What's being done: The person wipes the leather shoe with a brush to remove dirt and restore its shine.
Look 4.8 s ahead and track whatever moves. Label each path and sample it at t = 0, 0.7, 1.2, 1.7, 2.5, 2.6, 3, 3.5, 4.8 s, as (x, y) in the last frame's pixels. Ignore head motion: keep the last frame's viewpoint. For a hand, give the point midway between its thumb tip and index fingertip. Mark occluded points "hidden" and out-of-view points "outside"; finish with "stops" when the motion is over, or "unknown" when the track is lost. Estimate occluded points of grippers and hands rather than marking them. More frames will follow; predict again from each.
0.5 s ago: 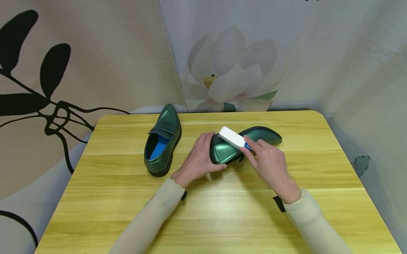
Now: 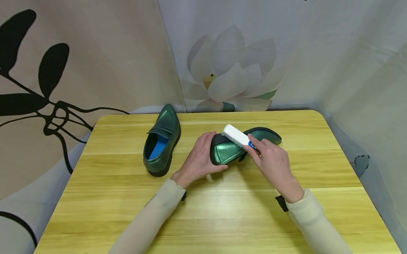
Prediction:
green leather loafer: (242, 147) (244, 145) (245, 144) (247, 140) (245, 143) (245, 142) (243, 143) (245, 140) (247, 140)
white shoe brush with blue handle: (241, 139) (262, 137) (272, 136) (242, 144) (271, 138) (277, 136) (261, 141) (237, 155) (235, 147)
right hand: (242, 144) (263, 141) (272, 140) (244, 148) (271, 142) (277, 141) (262, 145) (240, 158) (238, 150)

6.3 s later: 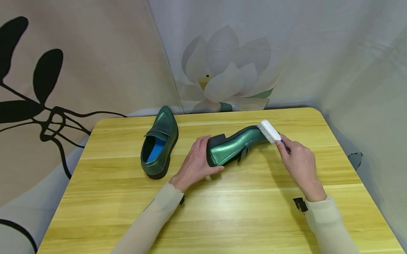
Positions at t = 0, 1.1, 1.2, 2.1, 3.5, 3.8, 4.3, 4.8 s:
green leather loafer: (241, 143) (240, 143) (238, 145) (237, 144) (234, 136) (233, 134) (230, 133) (229, 133)
white shoe brush with blue handle: (273, 135) (258, 138) (251, 140) (253, 141) (284, 132) stops
left hand: (213, 152) (212, 150) (212, 150) (211, 149) (208, 144) (204, 141) stops
right hand: (275, 139) (259, 142) (253, 145) (255, 145) (285, 136) stops

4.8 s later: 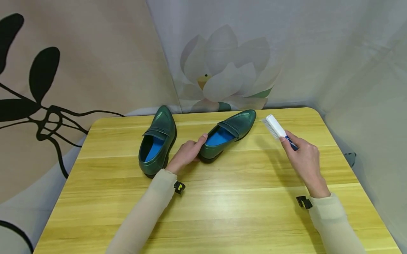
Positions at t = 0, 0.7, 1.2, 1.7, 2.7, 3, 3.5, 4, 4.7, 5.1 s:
green leather loafer: (227, 133) (229, 132) (229, 132) (231, 130) (229, 127) (222, 120) (203, 107) (163, 103) (107, 120) (112, 136)
left hand: (200, 141) (203, 133) (225, 130) (226, 130) (219, 127) (211, 123) (189, 116) (152, 112) (95, 131) (100, 140)

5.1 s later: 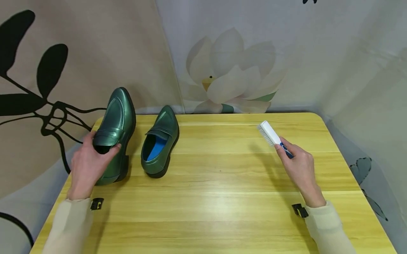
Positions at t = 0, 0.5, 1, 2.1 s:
green leather loafer: (114, 134) (125, 141) (129, 139) (126, 143)
white shoe brush with blue handle: (275, 138) (274, 138) (274, 138) (271, 147)
left hand: (103, 137) (116, 141) (123, 139) (183, 141)
right hand: (275, 142) (274, 142) (273, 143) (274, 150)

